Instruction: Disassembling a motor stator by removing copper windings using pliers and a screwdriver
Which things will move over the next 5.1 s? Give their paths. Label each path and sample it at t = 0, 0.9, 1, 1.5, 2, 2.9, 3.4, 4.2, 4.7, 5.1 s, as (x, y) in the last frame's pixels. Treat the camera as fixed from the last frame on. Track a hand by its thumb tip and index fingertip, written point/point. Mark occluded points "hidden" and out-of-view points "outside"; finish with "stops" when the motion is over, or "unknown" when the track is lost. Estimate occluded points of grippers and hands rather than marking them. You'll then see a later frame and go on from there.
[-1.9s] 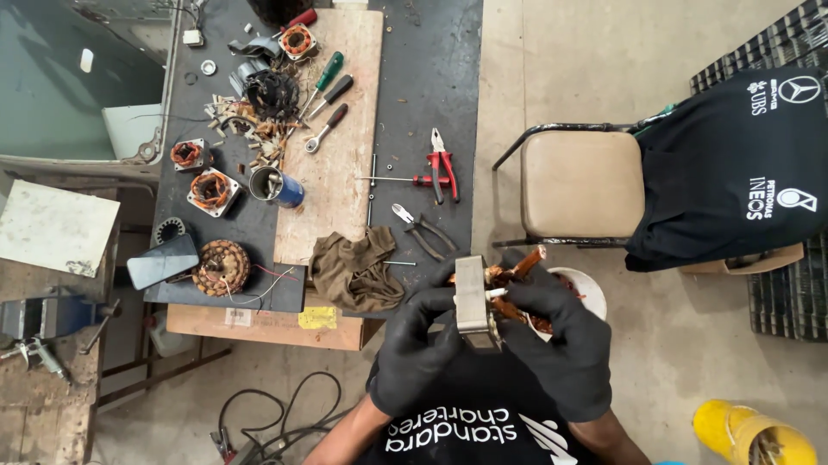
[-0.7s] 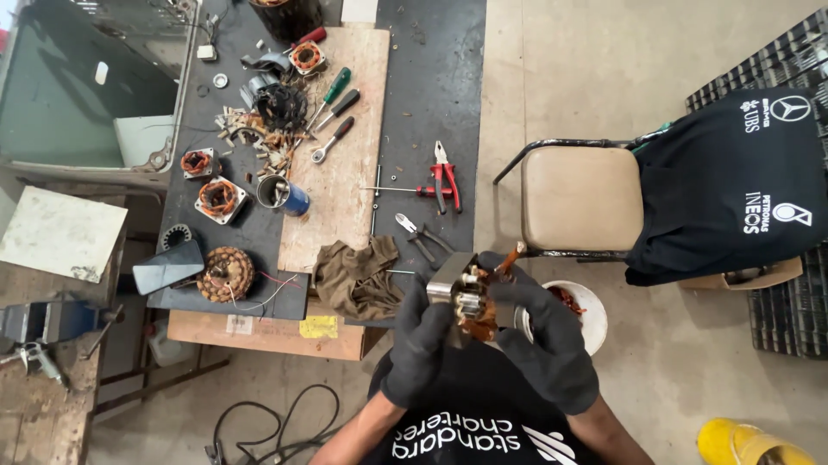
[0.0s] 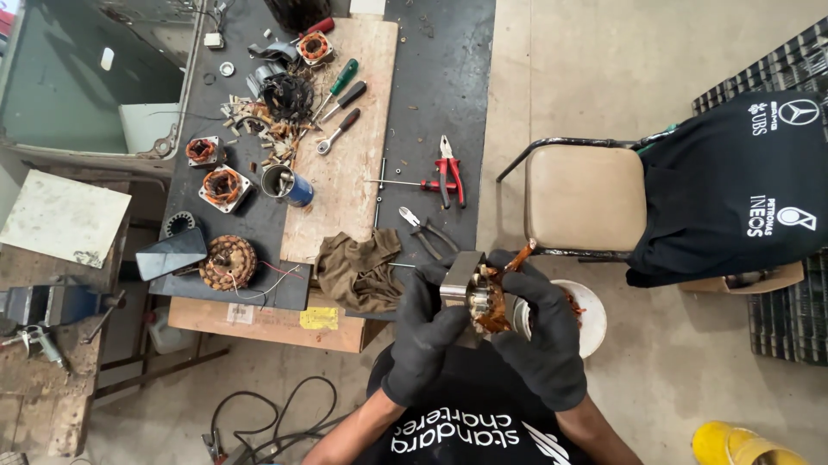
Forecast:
square motor stator with copper windings: (474, 292) (496, 282) (496, 281) (491, 279) (501, 287) (497, 306) (499, 310) (458, 319) (453, 306) (450, 305)
left hand: (465, 306)/(454, 280) (485, 334)/(463, 275) (489, 332)/(464, 276) (464, 305)/(460, 277) (496, 333)/(450, 256) (486, 314)/(482, 261) (474, 308)/(475, 267) (485, 359)/(469, 271) (446, 303)/(448, 275) (446, 313)/(451, 276)
right hand: (493, 328)/(506, 285) (516, 292)/(529, 257) (512, 297)/(533, 258) (537, 288)/(523, 265) (546, 280)/(520, 256) (507, 304)/(502, 278) (538, 290)/(516, 268) (553, 319)/(562, 265) (502, 299)/(503, 283) (501, 305)/(499, 287)

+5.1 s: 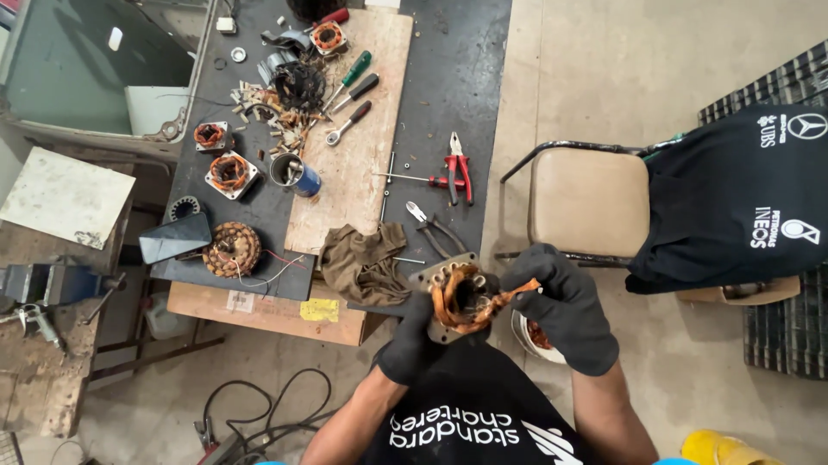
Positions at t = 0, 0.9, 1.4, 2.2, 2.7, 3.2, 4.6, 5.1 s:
square motor stator with copper windings: (457, 298) (466, 330) (480, 352) (468, 332) (475, 321) (457, 313) (476, 294) (477, 302)
left hand: (451, 307)/(457, 270) (459, 360)/(472, 284) (490, 413)/(502, 303) (486, 389)/(484, 283) (490, 372)/(497, 285) (436, 290)/(477, 284) (449, 263)/(499, 296) (454, 259)/(500, 298)
right hand: (510, 299)/(508, 281) (539, 321)/(530, 308) (553, 322)/(541, 333) (531, 311)/(524, 286) (521, 315)/(507, 284) (527, 325)/(510, 276) (538, 274)/(518, 258) (504, 296)/(496, 280)

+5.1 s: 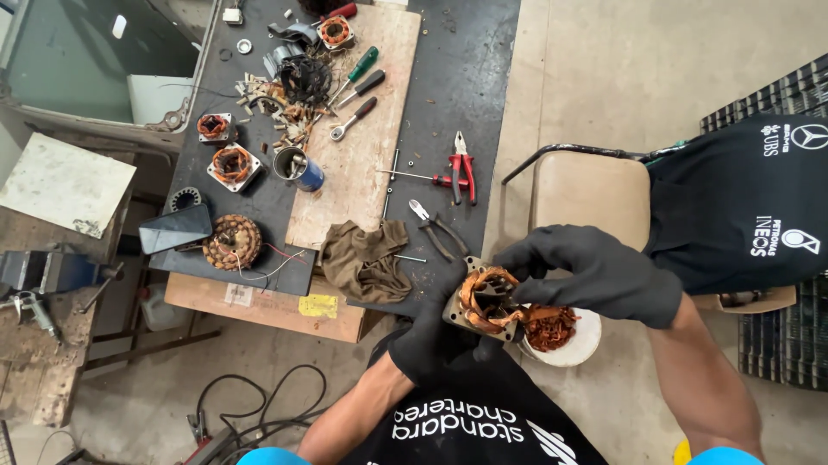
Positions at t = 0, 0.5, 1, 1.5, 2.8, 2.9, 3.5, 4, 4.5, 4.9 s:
square motor stator with copper windings: (484, 300) (495, 318) (499, 318) (491, 306) (524, 283) (514, 279) (501, 280) (501, 282) (493, 264) (473, 250)
left hand: (460, 256)/(506, 296) (412, 248)/(441, 278) (427, 251)/(457, 289) (460, 263)/(503, 323) (499, 345)/(485, 244) (522, 346)/(479, 215) (524, 317)/(495, 235) (526, 318)/(495, 238) (510, 297)/(484, 226) (488, 278)/(467, 206)
right hand: (512, 294)/(504, 277) (511, 282)/(508, 270) (509, 288)/(527, 281) (521, 286)/(513, 271) (564, 292)/(557, 272) (548, 289)/(543, 273) (537, 304)/(533, 293) (532, 304)/(532, 294) (524, 289)/(530, 280) (508, 272)/(504, 278)

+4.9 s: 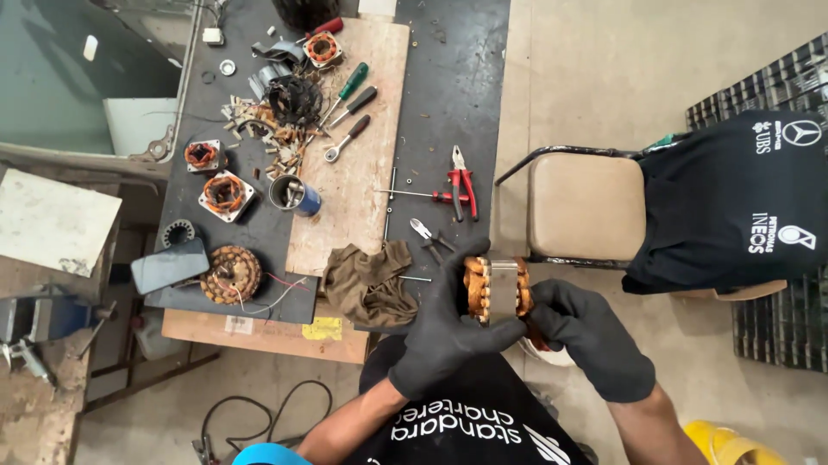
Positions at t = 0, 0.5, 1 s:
square motor stator with copper windings: (497, 289) (498, 282) (519, 309)
left hand: (521, 327)/(490, 247) (513, 311)/(494, 242) (541, 348)/(508, 265)
right hand: (532, 308)/(527, 312) (527, 308)/(526, 300) (548, 335)/(546, 326)

